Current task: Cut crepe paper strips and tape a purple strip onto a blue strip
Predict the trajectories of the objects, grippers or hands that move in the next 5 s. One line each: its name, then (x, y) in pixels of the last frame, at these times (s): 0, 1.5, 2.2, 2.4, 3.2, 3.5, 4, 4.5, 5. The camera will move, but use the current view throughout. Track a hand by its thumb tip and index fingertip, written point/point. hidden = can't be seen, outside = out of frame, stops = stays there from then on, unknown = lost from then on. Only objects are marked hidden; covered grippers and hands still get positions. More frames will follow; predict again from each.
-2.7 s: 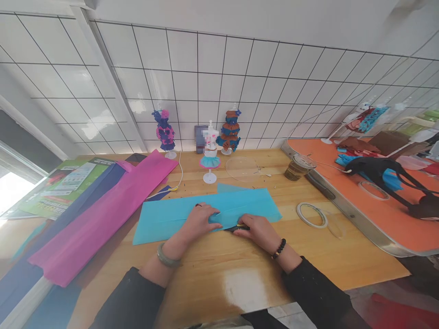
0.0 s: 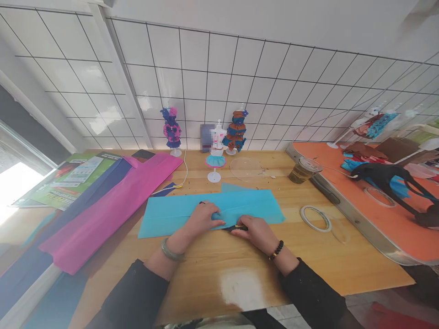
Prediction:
small black thread snips: (234, 228) (230, 228) (229, 229) (229, 229) (227, 229) (227, 229) (224, 229) stops
right hand: (232, 231)/(239, 229) (228, 232)/(235, 229) (228, 232)/(234, 229) (228, 232)/(235, 229) (225, 232)/(232, 230) (225, 234)/(231, 229) (222, 233)/(229, 229) stops

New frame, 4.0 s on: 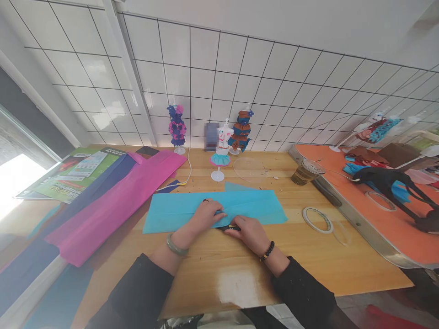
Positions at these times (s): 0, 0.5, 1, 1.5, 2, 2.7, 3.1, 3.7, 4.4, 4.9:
small black thread snips: (228, 228) (225, 228) (226, 228) (223, 228) (223, 228) (222, 228) (219, 228) stops
left hand: (226, 215)/(223, 214) (226, 215)/(223, 214) (226, 215)/(223, 214) (226, 215)/(223, 214) (226, 215)/(224, 213) (205, 220)/(204, 213) (205, 216)/(203, 214) stops
right hand: (226, 231)/(232, 227) (223, 232)/(229, 227) (223, 232)/(230, 228) (220, 232)/(226, 227) (220, 232)/(227, 229) (221, 232)/(227, 227) (217, 232)/(224, 227) (216, 232)/(223, 227) stops

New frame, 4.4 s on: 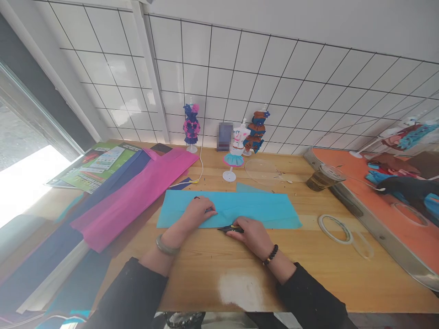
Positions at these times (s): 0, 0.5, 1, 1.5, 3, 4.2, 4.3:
small black thread snips: (230, 228) (227, 228) (228, 228) (224, 228) (221, 228) (217, 228) (217, 228)
right hand: (228, 232)/(234, 228) (224, 232)/(231, 227) (226, 232)/(232, 228) (221, 232)/(228, 227) (218, 232)/(226, 228) stops

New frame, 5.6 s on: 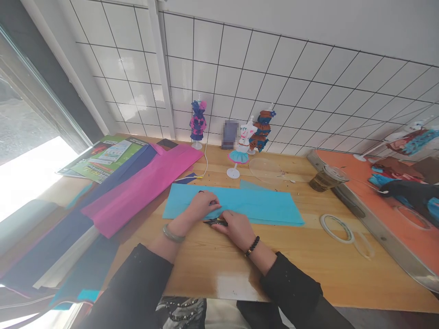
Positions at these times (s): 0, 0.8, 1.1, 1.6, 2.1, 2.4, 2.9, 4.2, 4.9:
light blue crepe paper sheet: (232, 203) (232, 203) (232, 205) (233, 203) (233, 203) (233, 204) (234, 204) (237, 205) (242, 206)
left hand: (220, 207)/(218, 206) (220, 206)/(218, 206) (220, 206)/(218, 206) (220, 206)/(218, 206) (220, 206)/(218, 206) (221, 206)/(218, 206) (221, 206)/(218, 206) (215, 208)/(215, 199) (206, 217)/(208, 207)

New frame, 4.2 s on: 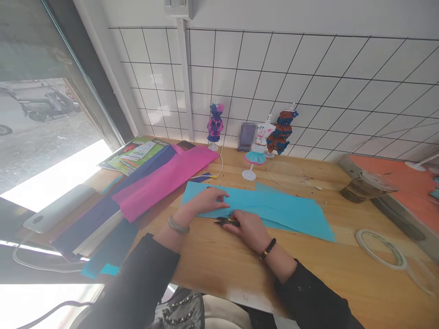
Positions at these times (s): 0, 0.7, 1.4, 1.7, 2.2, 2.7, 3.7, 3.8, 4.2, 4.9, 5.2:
small black thread snips: (228, 221) (234, 225) (231, 226) (230, 226) (230, 225) (229, 227) (228, 227) (227, 227) (227, 227) (226, 228) (222, 228)
left hand: (228, 206)/(229, 197) (218, 214)/(221, 205) (219, 211)/(222, 208) (221, 210)/(221, 210) (222, 212)/(222, 210) (224, 222)/(226, 207) stops

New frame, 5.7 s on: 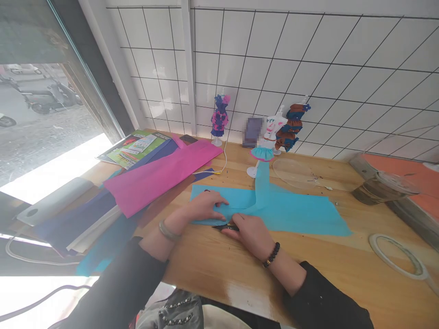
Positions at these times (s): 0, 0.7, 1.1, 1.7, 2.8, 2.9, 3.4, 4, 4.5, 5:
small black thread snips: (226, 227) (225, 226) (223, 226) (223, 225) (219, 225) (219, 225) (217, 226) (215, 225) stops
left hand: (226, 221)/(229, 206) (212, 219)/(216, 204) (211, 219)/(217, 204) (213, 212)/(210, 209) (213, 216)/(211, 209) (212, 218)/(211, 208) (212, 219)/(208, 209) stops
right hand: (223, 230)/(233, 226) (222, 231)/(233, 227) (220, 230)/(231, 226) (220, 229)/(231, 227) (216, 229)/(226, 226) (216, 229)/(226, 226) (214, 230)/(225, 226) (212, 229)/(223, 226) (213, 229)/(224, 227) (210, 230)/(221, 226)

